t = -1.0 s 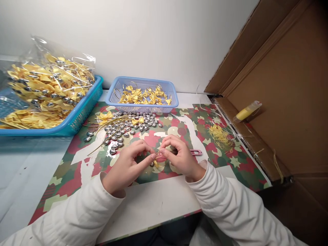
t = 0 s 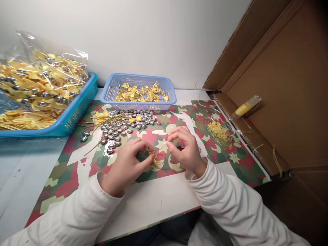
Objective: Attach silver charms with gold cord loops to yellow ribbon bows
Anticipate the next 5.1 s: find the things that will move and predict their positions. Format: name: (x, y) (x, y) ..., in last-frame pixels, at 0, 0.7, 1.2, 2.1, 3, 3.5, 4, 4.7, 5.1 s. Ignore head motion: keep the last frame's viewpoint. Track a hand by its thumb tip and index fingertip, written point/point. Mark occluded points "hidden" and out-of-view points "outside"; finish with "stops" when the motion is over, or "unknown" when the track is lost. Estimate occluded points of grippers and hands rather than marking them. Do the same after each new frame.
left hand: (155, 153)/(153, 156) (159, 155)/(157, 161) (158, 149)/(158, 149) (157, 147)/(156, 153) (153, 144)/(152, 150) (154, 144)/(153, 148) (152, 143)/(151, 147) (151, 139)/(148, 145) (150, 140)/(148, 146)
right hand: (168, 142)/(170, 148) (172, 137)/(173, 143) (170, 139)/(172, 145) (157, 158)/(156, 158) (149, 161)/(156, 162) (151, 159)/(156, 163) (154, 159)/(157, 162) stops

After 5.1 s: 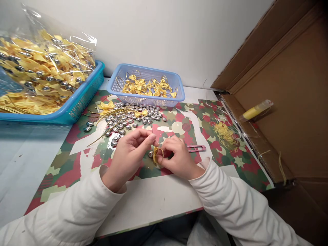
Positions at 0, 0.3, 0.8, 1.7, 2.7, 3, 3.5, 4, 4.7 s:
yellow ribbon bow with silver charm and gold cord loop: (155, 155) (155, 155) (155, 155) (158, 151) (161, 157) (160, 160) stops
left hand: (157, 136)/(154, 142) (163, 139)/(158, 145) (152, 129)/(148, 135) (160, 146)/(157, 145) (165, 152)/(159, 151) (162, 152)/(157, 149) (159, 152)/(155, 148) (161, 152)/(159, 154) (160, 151)/(159, 155)
right hand: (158, 156)/(164, 159) (157, 156)/(166, 159) (158, 156)/(163, 160) (164, 147)/(164, 151) (165, 148)/(156, 148) (161, 153)/(161, 156) (161, 153)/(163, 157) (160, 152)/(162, 157) (161, 150)/(162, 156)

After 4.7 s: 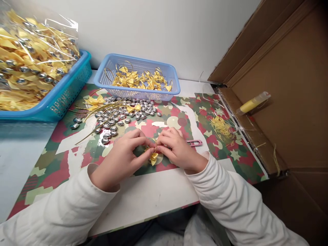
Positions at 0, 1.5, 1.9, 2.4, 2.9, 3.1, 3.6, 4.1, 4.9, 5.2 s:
yellow ribbon bow with silver charm and gold cord loop: (154, 157) (151, 158) (152, 158) (155, 149) (156, 147) (154, 147) (155, 147) (155, 148) (154, 145) (152, 142)
pink thread snips: (194, 143) (194, 143) (194, 143) (185, 143) (189, 125) (163, 146) (161, 147) (160, 149) (175, 133) (176, 130)
left hand: (154, 148)/(153, 152) (148, 152)/(145, 159) (148, 152)/(146, 159) (154, 146)/(151, 151) (157, 146)/(156, 141) (159, 145)/(156, 140) (156, 149)/(156, 143) (156, 150)/(158, 144) (155, 148)/(154, 141) (148, 150)/(139, 133)
right hand: (155, 146)/(157, 152) (162, 146)/(168, 154) (164, 141)/(170, 149) (180, 152)/(186, 141) (184, 129)/(188, 132) (164, 149)/(167, 151) (164, 150)/(168, 155) (162, 149)/(168, 155) (172, 135)/(173, 140) (174, 132)/(177, 130)

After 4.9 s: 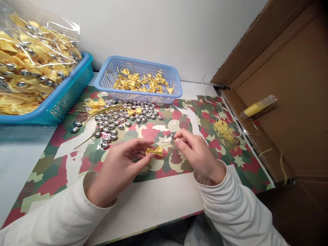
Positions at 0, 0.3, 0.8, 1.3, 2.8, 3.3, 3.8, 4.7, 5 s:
yellow ribbon bow with silver charm and gold cord loop: (154, 151) (153, 148) (161, 152) (155, 156) (156, 153) (156, 154) (156, 155) (153, 158) (154, 158)
left hand: (155, 154)/(155, 146) (148, 156)/(139, 140) (150, 159)/(160, 159) (152, 155)/(149, 165) (143, 155)/(138, 169) (144, 158)/(141, 170) (156, 159)/(151, 164) (151, 151)/(146, 166) (151, 151)/(148, 167)
right hand: (173, 140)/(174, 145) (176, 136)/(178, 134) (162, 155)/(162, 157) (160, 154)/(164, 162) (163, 153)/(170, 160) (164, 153)/(168, 162) (163, 154)/(164, 162) (162, 154)/(165, 165) (162, 158)/(161, 162)

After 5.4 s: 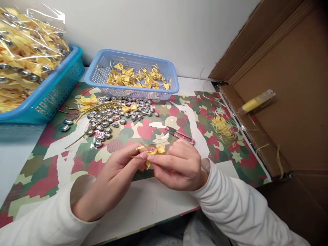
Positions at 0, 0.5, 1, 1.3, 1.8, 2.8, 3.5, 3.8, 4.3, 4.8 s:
yellow ribbon bow with silver charm and gold cord loop: (153, 152) (153, 154) (152, 154) (154, 156) (154, 157) (148, 145) (145, 146) (145, 147) (146, 145) (148, 147)
pink thread snips: (180, 135) (180, 135) (180, 135) (180, 135) (180, 135) (172, 132) (159, 146) (159, 147) (166, 142) (177, 130)
left hand: (147, 153)/(147, 167) (146, 153)/(145, 169) (149, 161)/(148, 171) (151, 158)/(152, 169) (149, 154)/(149, 169) (145, 147)/(139, 163) (144, 150)/(140, 165) (143, 151)/(139, 166) (142, 149)/(137, 167) (140, 150)/(140, 162)
right hand: (154, 161)/(149, 163) (157, 163)/(150, 167) (159, 154)/(155, 157) (160, 151)/(156, 157) (161, 151)/(157, 156) (171, 136)/(172, 135) (158, 151)/(162, 145) (157, 152)/(160, 147) (166, 145)/(167, 142) (173, 131)/(176, 131)

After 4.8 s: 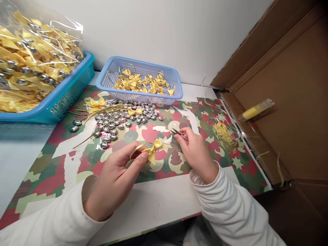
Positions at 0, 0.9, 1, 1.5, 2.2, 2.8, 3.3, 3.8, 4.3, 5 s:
pink thread snips: (180, 135) (169, 152) (169, 153) (169, 153) (168, 154) (169, 153) (180, 132) hidden hidden (185, 137)
left hand: (145, 152)/(144, 164) (145, 161)/(150, 161) (144, 162)/(151, 161) (146, 161)/(152, 160) (144, 161)/(154, 159) (146, 160)/(154, 160) (147, 151)/(145, 160) (146, 150)/(143, 164) (147, 150)/(143, 166) (140, 153)/(147, 149)
right hand: (176, 135)/(178, 135) (166, 154)/(166, 160) (166, 156)/(165, 161) (167, 154)/(167, 161) (168, 155)/(164, 160) (168, 154)/(167, 161) (177, 133)/(179, 134) (166, 151)/(160, 150) (166, 149)/(160, 139) (162, 148)/(162, 154)

